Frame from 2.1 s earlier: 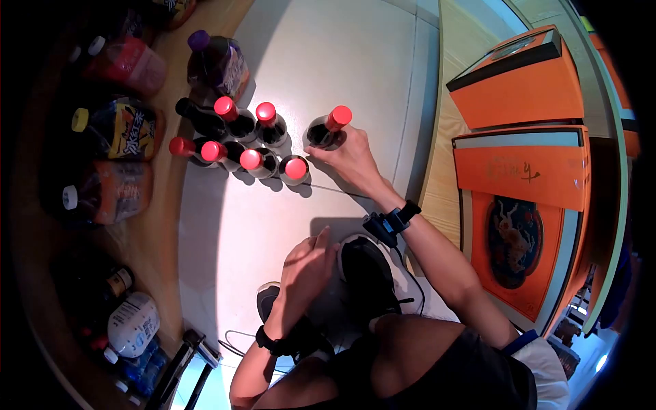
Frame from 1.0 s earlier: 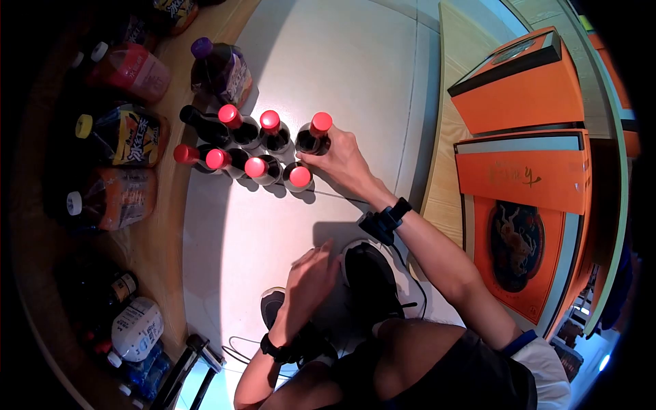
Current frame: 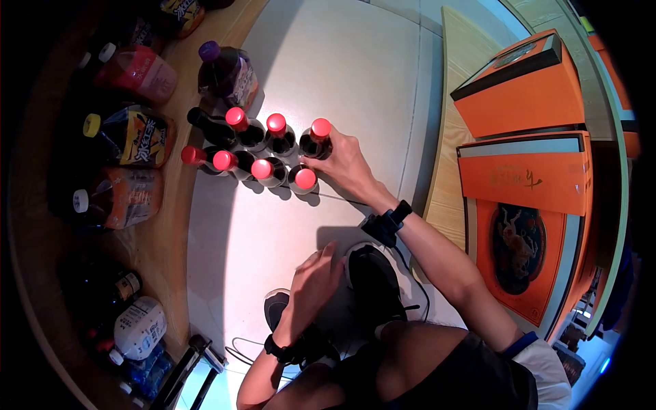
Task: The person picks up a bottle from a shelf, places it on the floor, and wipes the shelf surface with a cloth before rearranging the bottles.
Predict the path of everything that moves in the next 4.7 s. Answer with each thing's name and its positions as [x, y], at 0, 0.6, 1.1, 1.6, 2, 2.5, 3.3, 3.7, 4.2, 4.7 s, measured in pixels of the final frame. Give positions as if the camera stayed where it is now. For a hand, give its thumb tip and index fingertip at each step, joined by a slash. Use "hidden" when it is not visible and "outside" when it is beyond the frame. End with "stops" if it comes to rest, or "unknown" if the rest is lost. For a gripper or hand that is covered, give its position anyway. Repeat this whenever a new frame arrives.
left hand: [341, 258]/[334, 241] [340, 258]/[332, 242] [340, 259]/[332, 242] [336, 259]/[325, 245] [324, 262]/[315, 246] [276, 275]/[267, 260] [147, 403]/[124, 403] unknown
right hand: [305, 158]/[315, 130] [307, 160]/[314, 126] [310, 159]/[314, 128] [310, 159]/[311, 130] [315, 160]/[309, 128] [328, 152]/[317, 125] [372, 120]/[366, 87] [342, 115]/[324, 57] unknown

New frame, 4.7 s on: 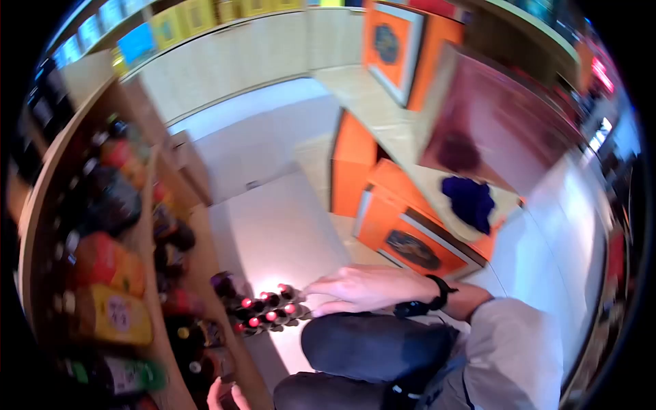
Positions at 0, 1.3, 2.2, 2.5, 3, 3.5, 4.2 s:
purple cloth: [469, 201] [398, 226] [286, 330] [281, 364] [280, 380] [267, 405] [278, 391]
left hand: [233, 386]/[217, 379] [391, 276]/[363, 190] [266, 357]/[270, 349] [298, 375]/[263, 367] [294, 387]/[277, 378] [272, 404]/[262, 405] [276, 394]/[268, 395]
right hand: [317, 313]/[306, 292] [407, 237]/[410, 208] [285, 301]/[298, 297] [272, 350]/[281, 350] [271, 373]/[276, 373] [283, 373]/[278, 368] [286, 388]/[282, 380]

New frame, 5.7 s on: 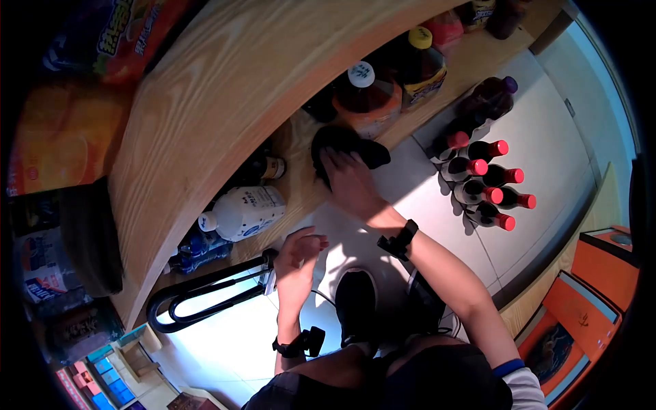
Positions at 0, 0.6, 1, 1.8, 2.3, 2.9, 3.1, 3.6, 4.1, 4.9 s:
purple cloth: [346, 151] [333, 148] [329, 165] [333, 172] [330, 148] [325, 185] [327, 192] [337, 236] [351, 243] [337, 234]
left hand: [316, 242]/[314, 226] [317, 253]/[314, 240] [317, 249]/[316, 236] [324, 258]/[320, 247] [316, 255]/[305, 237] [324, 249]/[312, 234] [324, 250]/[313, 234] [310, 251]/[296, 234] [322, 246]/[312, 225] [296, 254]/[300, 247]
right hand: [319, 177]/[325, 148] [307, 170]/[306, 149] [320, 198]/[308, 183] [345, 215]/[329, 185] [323, 173]/[315, 155] [310, 210]/[301, 199] [317, 219]/[305, 208] [345, 229]/[328, 218] [358, 230]/[336, 213] [364, 223]/[351, 193]

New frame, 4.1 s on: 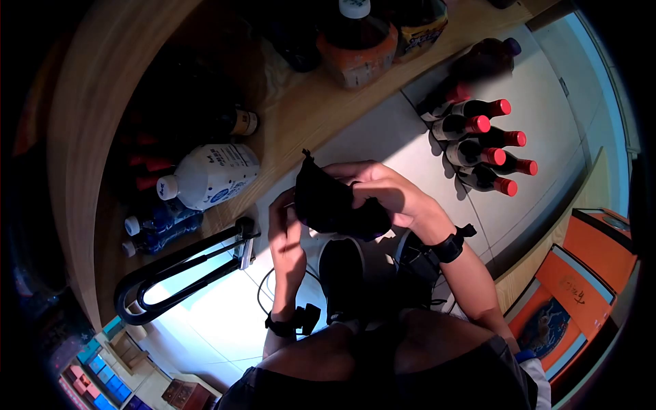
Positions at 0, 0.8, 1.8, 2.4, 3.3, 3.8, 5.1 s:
purple cloth: [336, 205] [321, 195] [314, 210] [327, 221] [386, 187] [336, 141] [296, 97]
left hand: [303, 210]/[289, 187] [272, 221]/[277, 212] [283, 211]/[278, 194] [291, 262]/[285, 276] [310, 231]/[305, 223] [345, 204]/[299, 160] [312, 196]/[301, 178]
right hand: [346, 189]/[318, 171] [357, 179]/[337, 144] [343, 248]/[327, 241] [356, 213]/[342, 189] [369, 198]/[371, 184] [307, 145]/[322, 136] [294, 123]/[296, 95]

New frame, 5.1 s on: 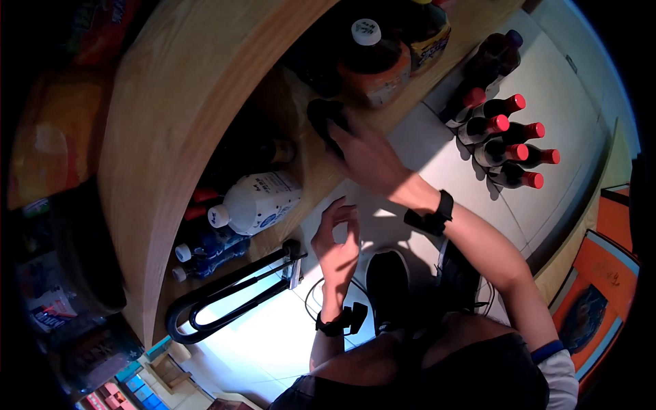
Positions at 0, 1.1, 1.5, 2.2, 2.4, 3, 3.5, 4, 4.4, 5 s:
purple cloth: [328, 123] [316, 111] [325, 124] [348, 169] [351, 173] [327, 147] [309, 117] [316, 107] [310, 105] [320, 118]
left hand: [354, 213]/[342, 198] [363, 229]/[365, 215] [371, 226]/[375, 217] [358, 227]/[358, 225] [356, 225]/[350, 217] [360, 220]/[351, 211] [359, 228]/[353, 216] [372, 232]/[367, 219] [372, 229]/[368, 218] [379, 226]/[375, 221]
right hand: [330, 148]/[328, 121] [301, 134]/[290, 123] [315, 145]/[308, 131] [340, 195]/[335, 177] [344, 201]/[339, 184] [329, 177]/[315, 149] [296, 136]/[279, 115] [284, 121]/[275, 109] [289, 124]/[288, 115] [305, 137]/[301, 125]

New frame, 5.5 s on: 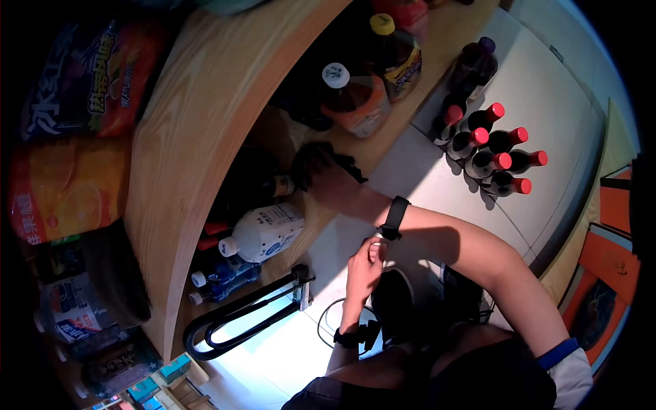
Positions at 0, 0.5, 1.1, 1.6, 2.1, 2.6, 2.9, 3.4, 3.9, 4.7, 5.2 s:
purple cloth: [324, 166] [335, 185] [349, 203] [314, 158] [299, 142] [298, 136] [296, 134] [297, 136] [301, 140] [313, 153] [324, 165]
left hand: [383, 244]/[378, 239] [382, 244]/[377, 243] [367, 238]/[361, 233] [360, 226]/[348, 202] [360, 220]/[343, 195] [363, 217]/[342, 192] [365, 219]/[343, 193] [363, 215]/[343, 195] [360, 217]/[344, 198] [363, 219]/[341, 199] [365, 227]/[346, 202]
right hand: [317, 186]/[307, 171] [328, 207]/[320, 192] [340, 229]/[335, 212] [309, 186]/[293, 164] [287, 163]/[274, 144] [277, 155]/[272, 135] [280, 152]/[277, 142] [283, 153]/[283, 143] [290, 160]/[286, 149] [303, 172]/[293, 156] [316, 186]/[305, 170]

